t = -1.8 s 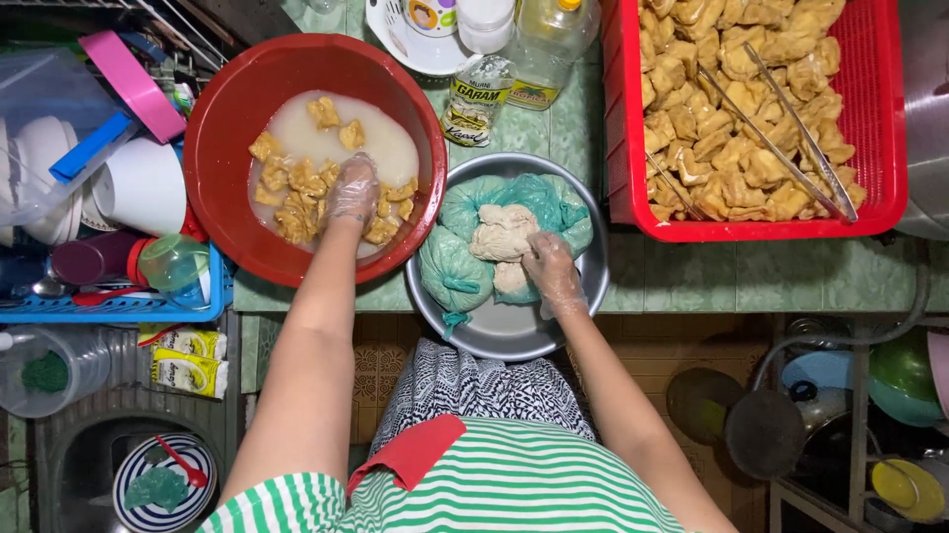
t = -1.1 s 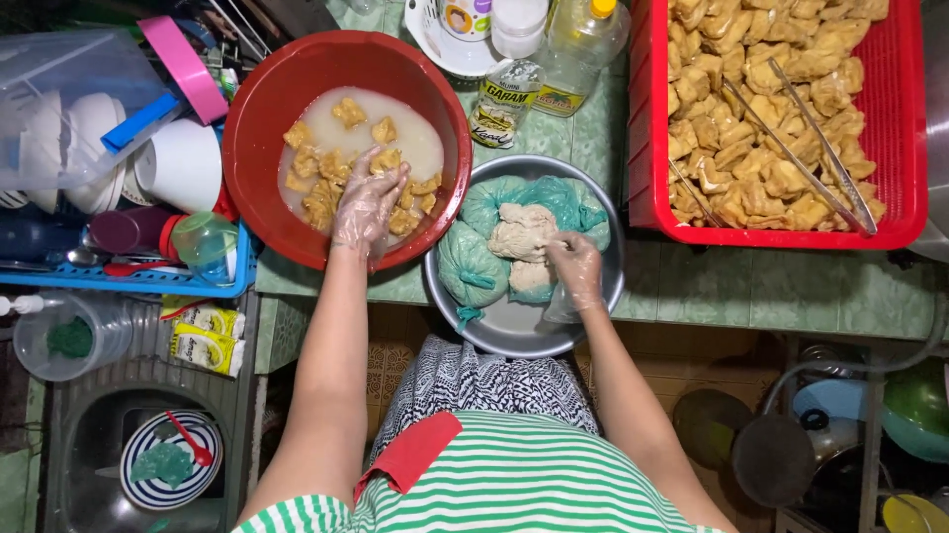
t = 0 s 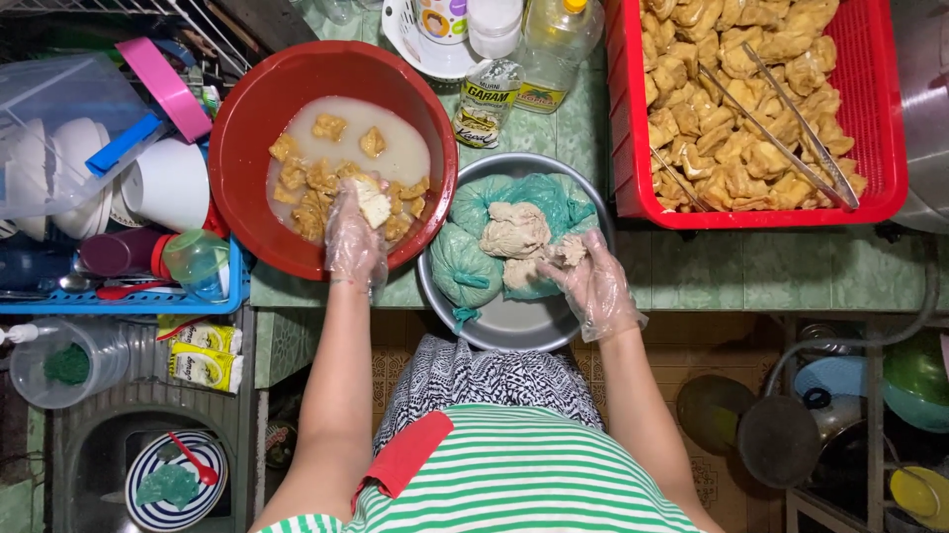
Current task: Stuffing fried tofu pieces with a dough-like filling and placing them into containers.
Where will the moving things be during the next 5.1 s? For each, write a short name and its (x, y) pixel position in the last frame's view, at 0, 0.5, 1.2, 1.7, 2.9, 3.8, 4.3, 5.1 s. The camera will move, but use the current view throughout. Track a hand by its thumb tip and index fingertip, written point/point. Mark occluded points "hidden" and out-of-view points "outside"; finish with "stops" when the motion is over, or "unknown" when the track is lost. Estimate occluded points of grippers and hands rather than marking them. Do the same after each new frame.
fried tofu piece: (368, 197) (451, 209) (508, 231) (491, 231) (491, 238) (499, 236) (503, 237) (546, 214)
small portion of pale filling: (565, 252) (518, 217) (520, 217) (505, 217) (502, 220) hidden hidden hidden
left hand: (346, 182)/(363, 178) (430, 188)/(453, 187) (499, 207)/(504, 202) (494, 211)/(499, 203) (482, 211)/(486, 213) (516, 216)/(516, 209) (492, 203)/(503, 208) (556, 209)/(555, 180)
right hand: (586, 233)/(575, 236) (543, 221)/(539, 201) (533, 218)/(519, 212) (530, 219)/(530, 214) (535, 212)/(528, 198) (511, 232)/(518, 218) (531, 232)/(517, 209) (552, 219)/(567, 204)

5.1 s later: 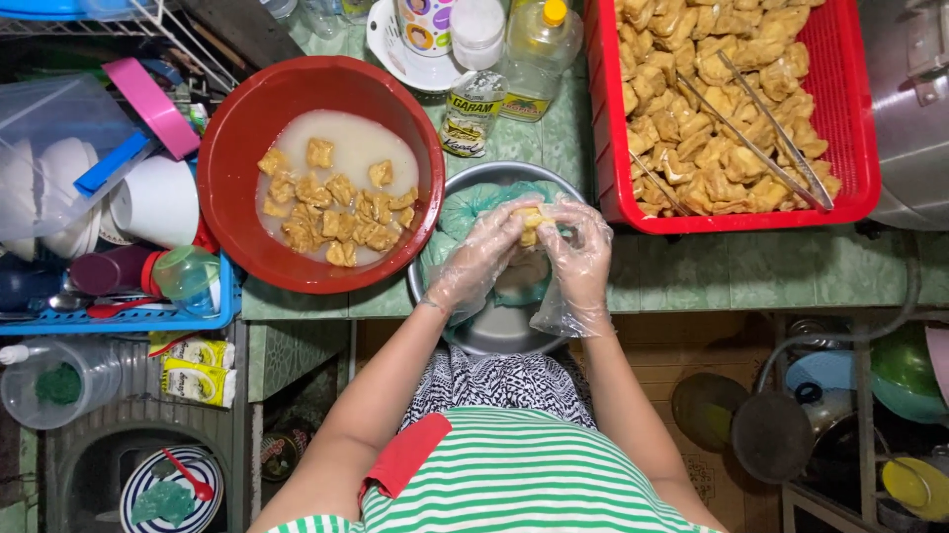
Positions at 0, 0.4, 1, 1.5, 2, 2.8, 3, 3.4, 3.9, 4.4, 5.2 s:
fried tofu piece: (529, 225) (548, 229) (624, 246) outside outside hidden hidden hidden hidden hidden hidden
left hand: (538, 221)/(538, 192) (550, 250)/(540, 197) (612, 249)/(603, 221) (515, 216)/(510, 209) (511, 230)/(506, 226) (484, 226)/(479, 221) (441, 230)/(438, 225) (336, 244)/(329, 232) (364, 176)/(361, 157) (379, 189)/(374, 180) (349, 188)/(334, 179)
right hand: (536, 230)/(550, 215) (539, 250)/(550, 213) (642, 260)/(639, 223) outside outside outside outside (592, 253)/(589, 253) (542, 260)/(544, 253) (495, 242)/(504, 225) (499, 216)/(498, 205)

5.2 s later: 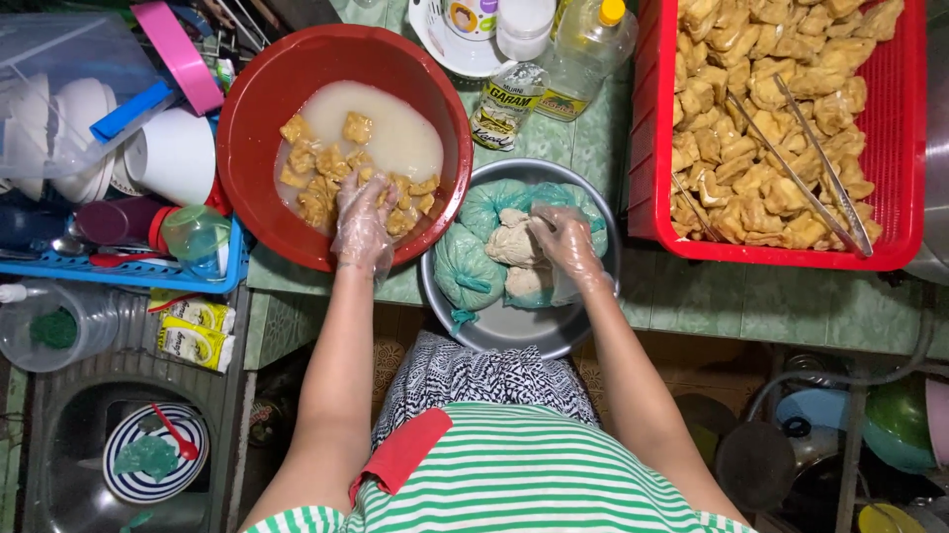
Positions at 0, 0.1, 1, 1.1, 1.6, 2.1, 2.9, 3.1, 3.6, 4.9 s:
left hand: (384, 176)/(368, 163) (384, 183)/(371, 170) (377, 195)/(373, 177) (381, 196)/(374, 178) (379, 183)/(378, 162) (394, 189)/(398, 166) (380, 180)/(360, 168) (372, 176)/(357, 169) (390, 178)/(382, 179) (382, 183)/(381, 176)
right hand: (529, 221)/(529, 210) (515, 223)/(516, 210) (521, 235)/(520, 225) (526, 237)/(525, 229) (547, 250)/(541, 231) (590, 232)/(582, 235) (529, 238)/(529, 227) (537, 242)/(540, 240) (588, 236)/(585, 244) (530, 237)/(530, 235)

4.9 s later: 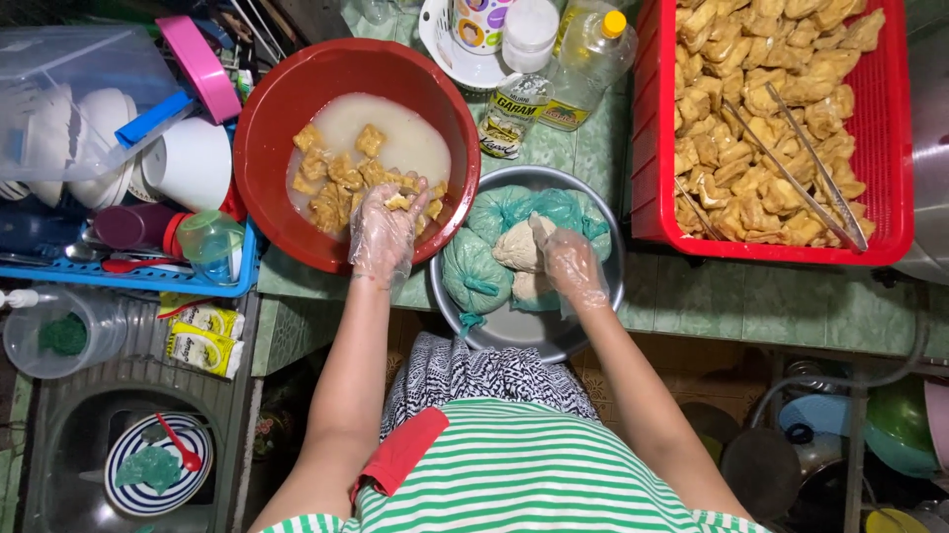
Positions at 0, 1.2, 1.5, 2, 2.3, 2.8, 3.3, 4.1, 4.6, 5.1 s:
fried tofu piece: (397, 200) (493, 227) (505, 222) (512, 235) (515, 248) (515, 247) (518, 246) (503, 249) (494, 231) (496, 228)
small portion of pale filling: hidden (557, 237) (523, 246) (536, 230) (535, 231) (532, 232) (529, 233) (513, 228) (505, 225) (505, 222)
left hand: (397, 189)/(395, 182) (489, 218)/(493, 197) (511, 220)/(516, 201) (514, 233)/(522, 206) (514, 227)/(518, 217) (539, 229)/(540, 216) (534, 237)/(540, 217) (523, 238)/(520, 223) (499, 235)/(500, 211) (494, 248)/(503, 207)
right hand: (538, 241)/(538, 240) (569, 226)/(566, 210) (525, 266)/(512, 223) (524, 235)/(530, 210) (519, 241)/(534, 215) (533, 236)/(539, 221) (546, 244)/(545, 223) (531, 240)/(536, 232) (555, 224)/(553, 217) (577, 249)/(564, 237)

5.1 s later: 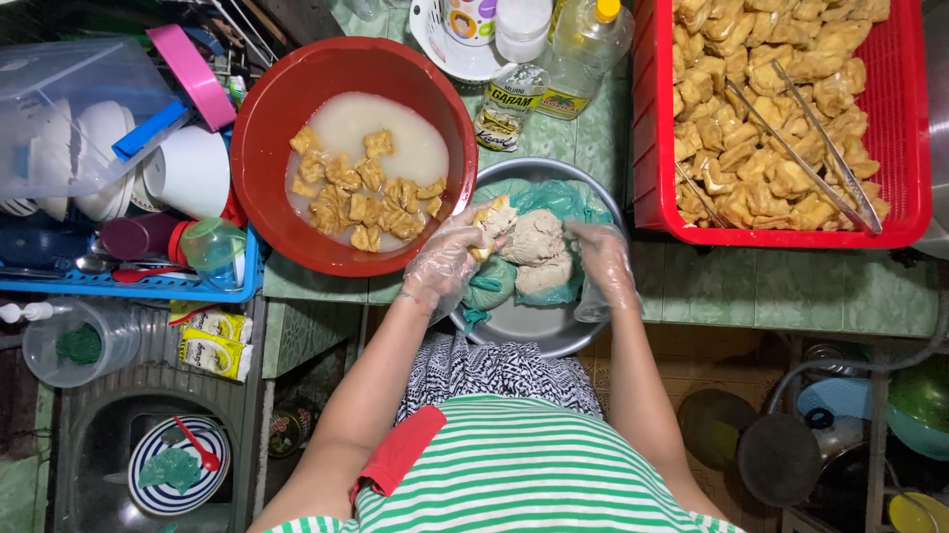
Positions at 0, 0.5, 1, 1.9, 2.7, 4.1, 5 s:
fried tofu piece: (492, 227) (516, 234) (546, 239) (548, 255) outside hidden hidden
small portion of pale filling: (501, 221) (529, 225) hidden hidden hidden hidden hidden
left hand: (490, 248)/(499, 205) (509, 249)/(523, 209) (543, 211)/(557, 203) (545, 250)/(543, 232) (530, 225)/(538, 234) (571, 222)/(571, 229) (392, 225)/(398, 223)
right hand: (578, 243)/(564, 230) (570, 219)/(569, 205) (551, 243)/(557, 212) (552, 255)/(546, 238) outside outside (741, 269)/(727, 269)

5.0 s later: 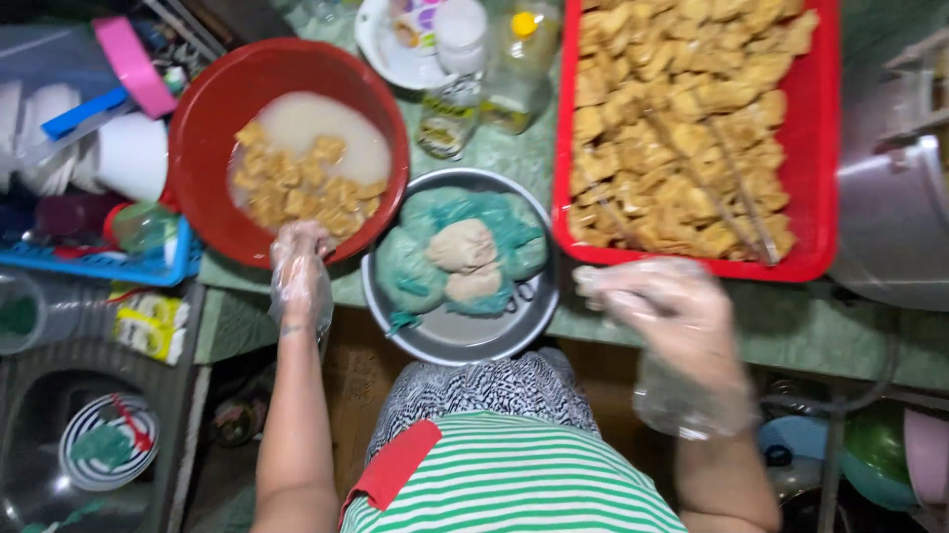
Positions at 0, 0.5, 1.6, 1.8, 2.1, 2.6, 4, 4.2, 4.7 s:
large lump of pale dough: (461, 244) (461, 244) (439, 242) (451, 241) (469, 240) (500, 238) (496, 242) (478, 220) (477, 222)
left hand: (317, 224)/(325, 223) (364, 224)/(370, 215) (439, 250)/(441, 242) (443, 247)/(445, 235) (443, 235)/(445, 222) (480, 229)/(473, 224) (447, 210)/(446, 215) (428, 196)/(433, 198) (288, 197)/(294, 191)
right hand: (597, 294)/(583, 293) (463, 257)/(475, 229) (447, 254)/(435, 231) (441, 268)/(424, 236) (462, 244)/(462, 223) (520, 246)/(521, 219) (512, 245)/(529, 224) (480, 235)/(496, 207) (495, 245)/(503, 220)

